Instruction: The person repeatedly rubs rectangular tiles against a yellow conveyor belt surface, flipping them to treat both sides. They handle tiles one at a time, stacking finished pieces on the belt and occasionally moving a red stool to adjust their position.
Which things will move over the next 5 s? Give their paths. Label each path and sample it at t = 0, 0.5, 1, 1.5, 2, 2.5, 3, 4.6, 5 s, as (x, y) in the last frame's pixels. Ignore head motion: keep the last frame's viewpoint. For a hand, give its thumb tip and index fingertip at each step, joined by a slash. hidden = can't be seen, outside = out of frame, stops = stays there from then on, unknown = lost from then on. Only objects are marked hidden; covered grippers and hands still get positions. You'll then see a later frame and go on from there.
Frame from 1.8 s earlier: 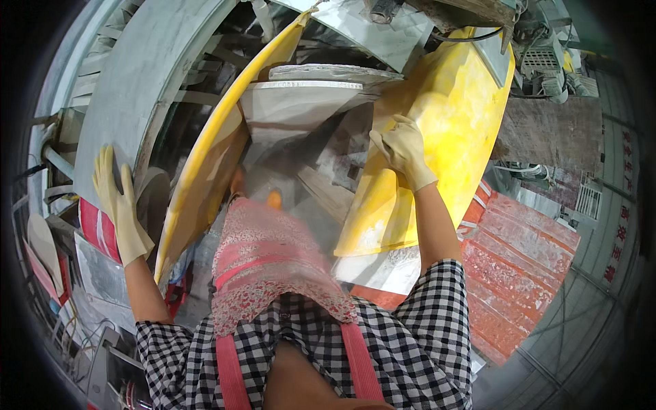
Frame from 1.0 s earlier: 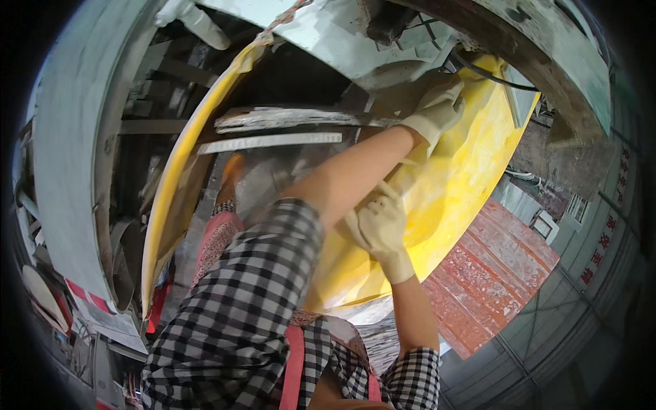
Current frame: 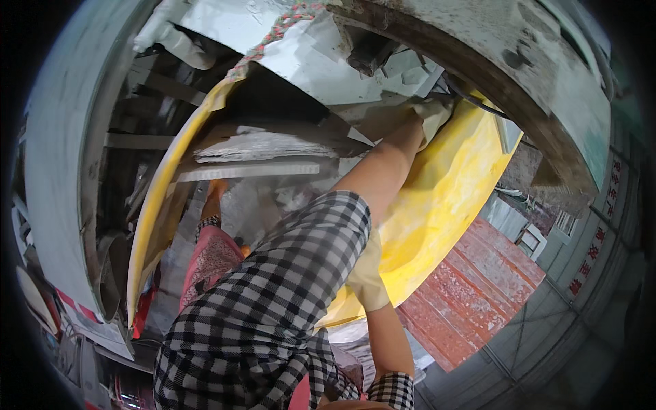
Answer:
square grey marble tile: (66, 264) (66, 264) (66, 264) (169, 94) (169, 99) (171, 186) (188, 231) (273, 309) (361, 133)
left hand: (445, 107)/(439, 104) (367, 155)/(369, 151) (156, 220)/(156, 208) (145, 88)/(128, 72) (141, 98)/(140, 90) (139, 187)/(146, 162) (159, 206)/(167, 177) (248, 207)/(259, 167) (151, 38)/(133, 27)
right hand: (333, 234)/(331, 224) (382, 149)/(384, 153) (302, 91)/(296, 91) (266, 139)/(263, 143) (284, 128)/(273, 133) (224, 176)/(215, 166) (231, 192)/(216, 174) (315, 133)/(299, 114) (384, 146)/(386, 134)

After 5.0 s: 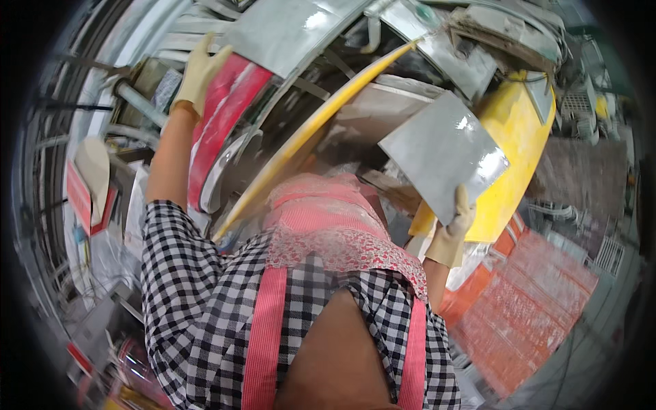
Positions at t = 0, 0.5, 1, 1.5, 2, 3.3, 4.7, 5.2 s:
square grey marble tile: (444, 156) (474, 225) (479, 212) (481, 211) (486, 209) (438, 162) (535, 68) (530, 62)
square grey marble tile: (272, 36) (246, 79) (245, 52) (237, 49) (251, 28) (444, 163) (544, 69) (539, 63)
left hand: (234, 50)/(217, 37) (218, 71)/(210, 74) (213, 47)/(210, 51) (197, 50)/(192, 56) (217, 20)/(211, 24) (418, 145)/(418, 141) (541, 60)/(535, 58) (528, 47)/(521, 37)
right hand: (460, 190)/(462, 179) (478, 255)/(476, 242) (483, 247)/(482, 234) (486, 244)/(487, 235) (492, 241)/(495, 233) (473, 200)/(460, 194) (472, 204)/(482, 198) (472, 206)/(478, 199)

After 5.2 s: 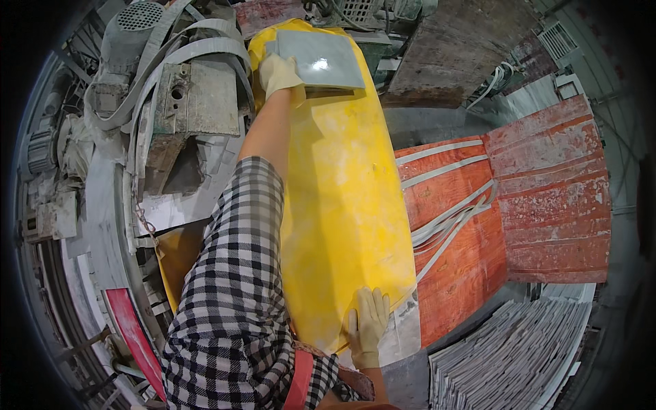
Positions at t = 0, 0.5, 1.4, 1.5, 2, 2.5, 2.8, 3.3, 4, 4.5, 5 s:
thick white stone slab: (217, 374) (217, 374) (217, 374) (217, 374) (217, 374) (217, 374) (217, 374) (217, 374) (217, 374) (223, 305) (239, 311)
left hand: (291, 60)/(278, 58) (362, 80)/(367, 73) (322, 100)/(291, 68) (312, 106)/(288, 74) (302, 94)/(287, 69) (302, 76)/(291, 79) (310, 93)/(291, 77) (305, 95)/(289, 71) (226, 277)/(225, 269) (228, 260)/(219, 248) (253, 283)/(250, 276)
right hand: (355, 309)/(361, 293) (356, 309)/(362, 292) (358, 301)/(366, 286) (359, 300)/(366, 286) (360, 304)/(368, 287) (361, 312)/(370, 292) (363, 313)/(372, 295) (365, 305)/(372, 287) (368, 285)/(373, 267) (373, 275)/(375, 259) (385, 294)/(386, 281)

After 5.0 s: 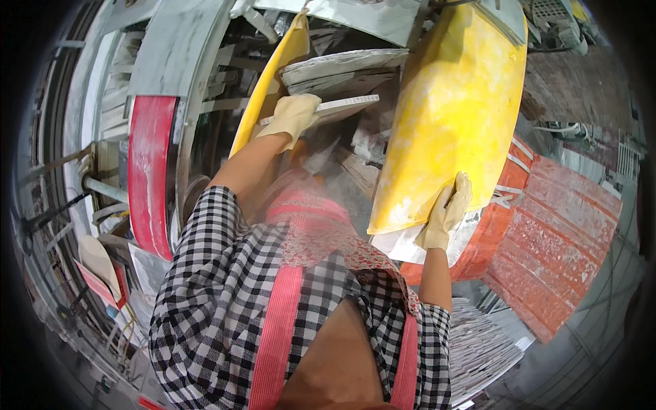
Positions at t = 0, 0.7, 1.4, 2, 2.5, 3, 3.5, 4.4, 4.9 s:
thick white stone slab: (326, 110) (356, 92) (372, 114) (372, 114) (394, 131) (394, 129) (389, 136) (396, 140) (403, 138)
bunch of large grey tiles: (343, 66) (343, 66) (343, 66) (367, 90) (370, 76) (376, 73) (366, 75) (359, 71) (359, 71)
bunch of small grey tile offcuts: hidden hidden hidden hidden (358, 116) (358, 116) (358, 116) (363, 120) (360, 101)
left hand: (315, 114)/(314, 106) (341, 94)/(336, 84) (343, 84)/(343, 56) (336, 105)/(332, 99) (332, 83)/(331, 80) (327, 65)/(333, 56) (330, 65)/(338, 55) (322, 155)/(332, 128) (301, 102)/(317, 96)
right hand: (450, 188)/(458, 175) (434, 188)/(447, 174) (449, 201)/(459, 188) (419, 165)/(417, 154) (372, 132)/(374, 130) (366, 131)/(368, 129) (362, 131)/(365, 129) (360, 133)/(364, 132) (365, 143)/(369, 136)

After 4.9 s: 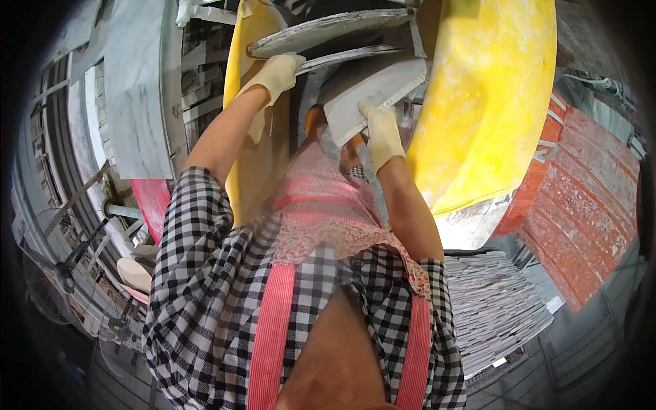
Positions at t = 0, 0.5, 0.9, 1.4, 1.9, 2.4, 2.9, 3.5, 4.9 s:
thick white stone slab: (374, 96) (373, 80) (366, 90) (369, 84) (365, 84) (355, 84) (410, 95) (414, 70) (437, 54)
bunch of large grey tiles: (330, 31) (330, 31) (330, 20) (335, 8) (337, 15) stops
bunch of small grey tile offcuts: (343, 58) (335, 50) (335, 50) (335, 50) (335, 50) (333, 48) (320, 53) stops
left hand: (286, 72)/(302, 62) (284, 48)/(280, 28) (315, 27)/(299, 12) (296, 2)/(287, 2) (297, 57)/(288, 38) (292, 42)/(286, 44) (304, 93)/(304, 72) (308, 124)/(313, 109) (421, 39)/(406, 38)
right hand: (359, 101)/(365, 92) (346, 79)/(352, 84) (351, 85)/(359, 87) (356, 77)/(362, 79) (348, 78)/(354, 80) (343, 97)/(357, 99) (385, 78)/(390, 79) (401, 48)/(407, 49) (471, 105)/(479, 83)

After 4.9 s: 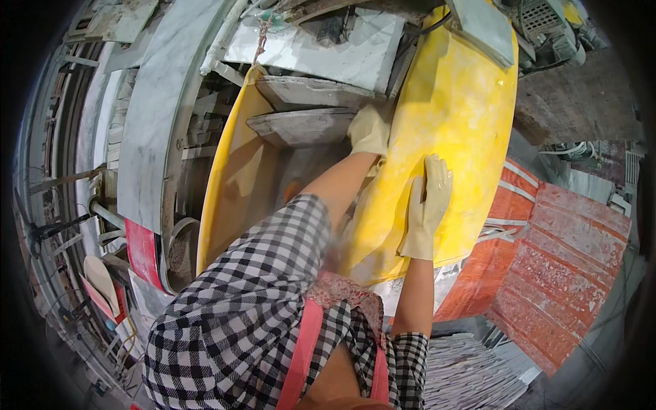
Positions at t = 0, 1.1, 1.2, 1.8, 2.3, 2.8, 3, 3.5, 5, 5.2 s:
bunch of small grey tile offcuts: (302, 126) (302, 126) (302, 126) (302, 126) (302, 126) (302, 126) (304, 123) (301, 120) (310, 174) (310, 174)
left hand: (387, 120)/(375, 119) (388, 136)/(375, 139) (396, 132)/(382, 134) (393, 137)/(379, 137) (368, 123)/(359, 123) (287, 140)/(287, 143) (274, 121)/(277, 122) (277, 105)/(273, 111) (257, 192)/(265, 188) (260, 197)/(269, 191)
right hand: (420, 178)/(429, 158) (422, 183)/(428, 164) (423, 184)/(428, 165) (422, 185)/(427, 166) (424, 178)/(430, 160) (430, 172)/(434, 153) (431, 171)/(434, 153) (432, 172)/(436, 153) (252, 190)/(256, 186) (355, 185)/(364, 164)

